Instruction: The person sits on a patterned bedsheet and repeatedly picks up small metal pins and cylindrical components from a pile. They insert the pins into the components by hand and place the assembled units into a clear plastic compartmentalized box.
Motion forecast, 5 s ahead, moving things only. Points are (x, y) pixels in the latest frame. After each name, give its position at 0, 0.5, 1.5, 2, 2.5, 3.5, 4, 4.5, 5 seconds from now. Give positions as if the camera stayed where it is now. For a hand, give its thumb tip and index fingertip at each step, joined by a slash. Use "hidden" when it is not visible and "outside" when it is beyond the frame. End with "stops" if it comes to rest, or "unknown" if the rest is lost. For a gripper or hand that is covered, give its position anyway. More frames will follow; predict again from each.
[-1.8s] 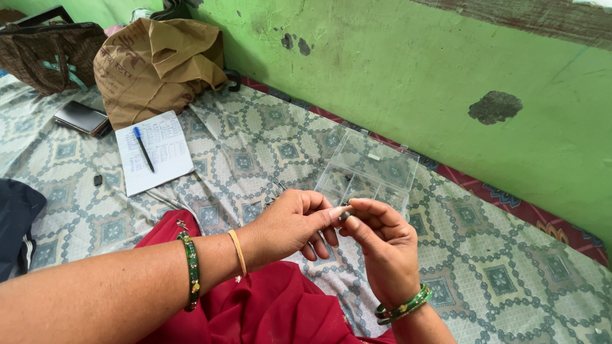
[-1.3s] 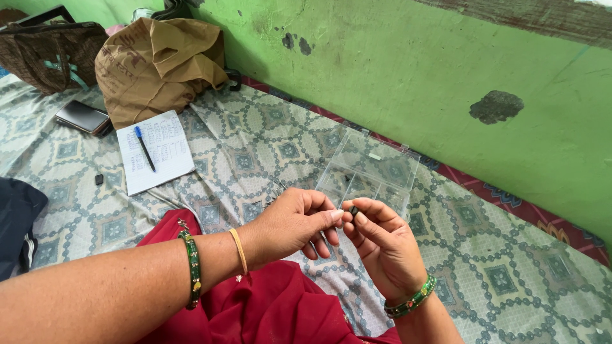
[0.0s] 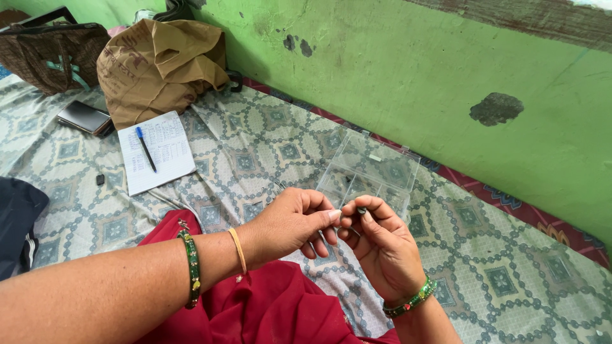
slotted-head metal bolt: (361, 211) (354, 212) (346, 219) (346, 219) (354, 215) (344, 216) (344, 215) (341, 217) (340, 220)
left hand: (336, 212)/(338, 225) (336, 212)/(337, 226) (335, 219)/(336, 224) (335, 219)/(335, 224) (331, 218)/(331, 226) (334, 211)/(334, 222) (336, 205)/(335, 225) (335, 199)/(328, 230) (336, 209)/(338, 237)
right hand: (369, 213)/(359, 202) (363, 222)/(362, 202) (349, 226)/(352, 200) (349, 227)/(351, 201) (364, 219)/(358, 201) (351, 225)/(349, 207) (347, 227)/(350, 207) (348, 229)/(349, 210) (341, 233)/(344, 215)

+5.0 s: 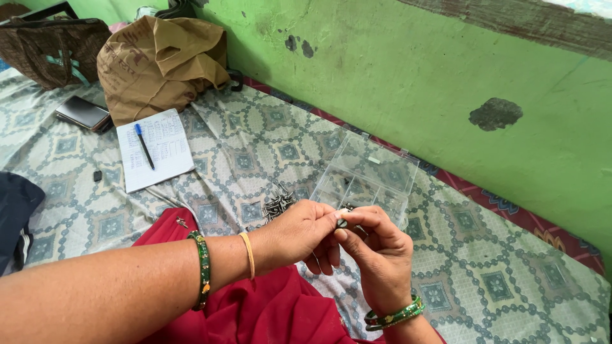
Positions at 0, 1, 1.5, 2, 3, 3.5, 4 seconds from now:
thin metal pin: (317, 260) (316, 250) (318, 243) hidden hidden hidden hidden
left hand: (338, 211)/(339, 239) (341, 213)/(340, 223) (339, 219)/(340, 215) (338, 221)/(335, 212) (336, 220)/(335, 215) (336, 219)/(340, 215) (338, 219)/(341, 216)
right hand: (342, 235)/(346, 217) (346, 229)/(348, 207) (355, 224)/(351, 209) stops

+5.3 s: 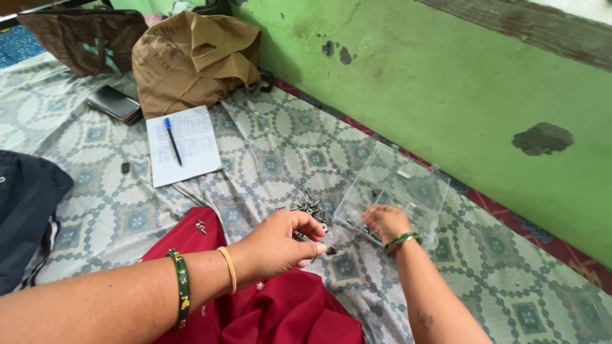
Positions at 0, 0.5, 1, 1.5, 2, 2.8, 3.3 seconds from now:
short dark metal screw: (331, 250) (331, 250) (331, 250) (331, 250) (331, 250) (369, 231) (397, 244)
left hand: (322, 248)/(322, 240) (310, 245)/(309, 239) (303, 247)/(303, 243) (298, 250)/(299, 247) (306, 251)/(308, 247) (340, 240)/(338, 234) (364, 216)/(359, 213)
right hand: (372, 209)/(371, 207) (375, 206)/(378, 197) (362, 218)/(357, 212) (362, 217)/(358, 213) (334, 240)/(327, 237) (361, 232)/(358, 225) (403, 247)/(399, 234)

